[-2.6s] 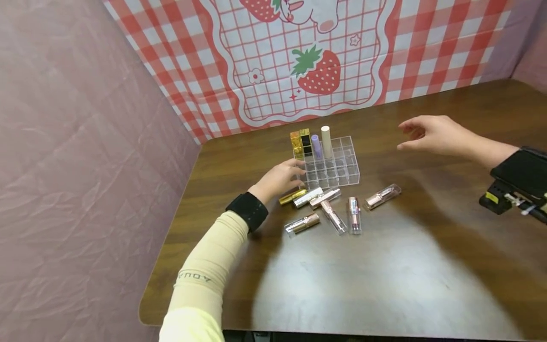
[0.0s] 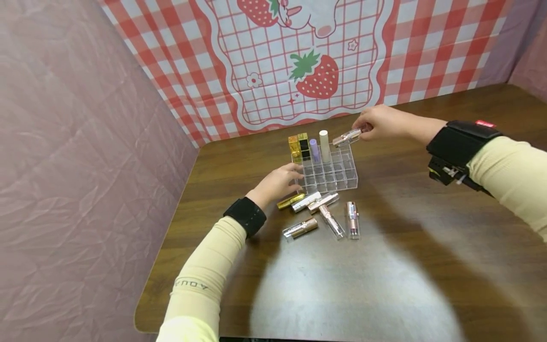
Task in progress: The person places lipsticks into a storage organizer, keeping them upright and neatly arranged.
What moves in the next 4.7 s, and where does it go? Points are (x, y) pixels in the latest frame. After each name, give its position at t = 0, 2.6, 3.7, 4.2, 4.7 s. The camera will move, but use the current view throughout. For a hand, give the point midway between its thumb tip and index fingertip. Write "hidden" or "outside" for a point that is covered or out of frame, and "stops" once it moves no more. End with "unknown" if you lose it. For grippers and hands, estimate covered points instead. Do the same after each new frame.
rose-gold lipstick with clear cap: (349, 137) hidden (335, 143) stops

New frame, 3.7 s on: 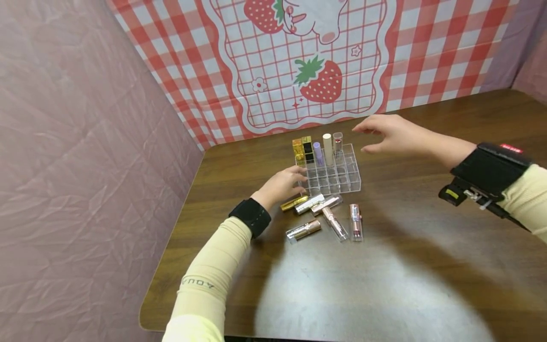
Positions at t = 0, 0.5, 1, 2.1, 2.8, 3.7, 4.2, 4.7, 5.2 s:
silver-pink lipstick with clear cap: (356, 222) (356, 222) (356, 222) (356, 225) (353, 223) (352, 200) (357, 156) (361, 133) (363, 122)
right hand: (362, 142) (370, 171) (368, 191) (360, 223) (357, 232) (358, 202) (358, 154) (361, 131) (363, 117)

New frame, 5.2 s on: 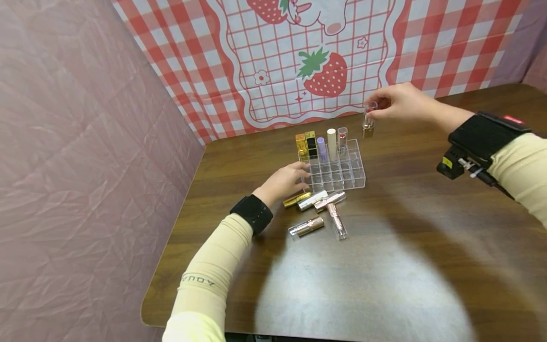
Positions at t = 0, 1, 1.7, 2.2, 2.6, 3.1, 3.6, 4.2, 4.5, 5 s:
silver-pink lipstick with clear cap: (369, 117) (355, 128) (352, 132) (352, 135) (352, 137) stops
right hand: (370, 112) (357, 122) (354, 125) (353, 128) (354, 131) (353, 133) (353, 133) (353, 133) (353, 131) (358, 121)

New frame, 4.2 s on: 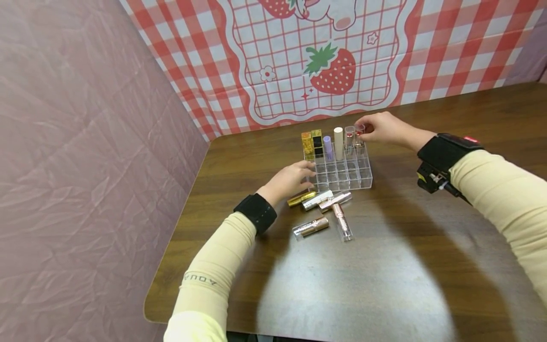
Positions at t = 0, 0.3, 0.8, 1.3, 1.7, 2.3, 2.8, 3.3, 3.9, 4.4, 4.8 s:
left hand: (319, 180) (319, 181) (319, 180) (307, 183) (299, 198) (300, 200) (300, 199) (306, 194) (300, 201) (296, 201) (294, 198)
right hand: (362, 132) (362, 130) (367, 120) (375, 114) (379, 122) (374, 146) (367, 164) (366, 162) (367, 173) stops

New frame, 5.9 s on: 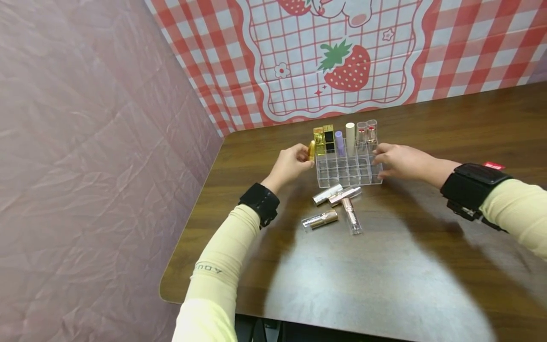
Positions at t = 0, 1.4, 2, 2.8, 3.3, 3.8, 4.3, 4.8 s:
slim gold lipstick: (312, 151) (320, 148) (322, 150) (323, 150) (324, 156) stops
left hand: (316, 159) (326, 155) (327, 159) (327, 158) (322, 157) (310, 165) (318, 185) (334, 190)

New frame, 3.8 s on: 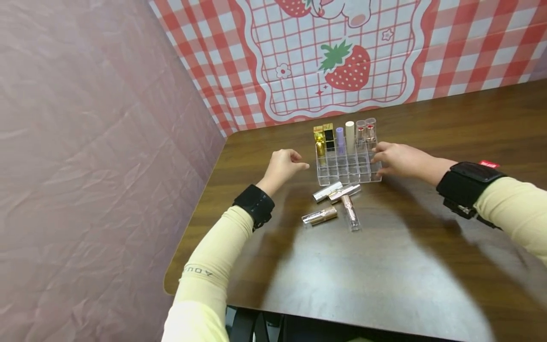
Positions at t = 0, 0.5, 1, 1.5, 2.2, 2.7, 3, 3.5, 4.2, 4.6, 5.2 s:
silver lipstick tube: (327, 191) (327, 191) (330, 190) (333, 188) (333, 182) (330, 142) (329, 136) (331, 137) (333, 143) stops
left hand: (310, 163) (318, 183) (334, 187) (337, 189) (336, 183) (330, 146) (335, 134) (337, 131) (336, 139) (336, 140) (333, 142)

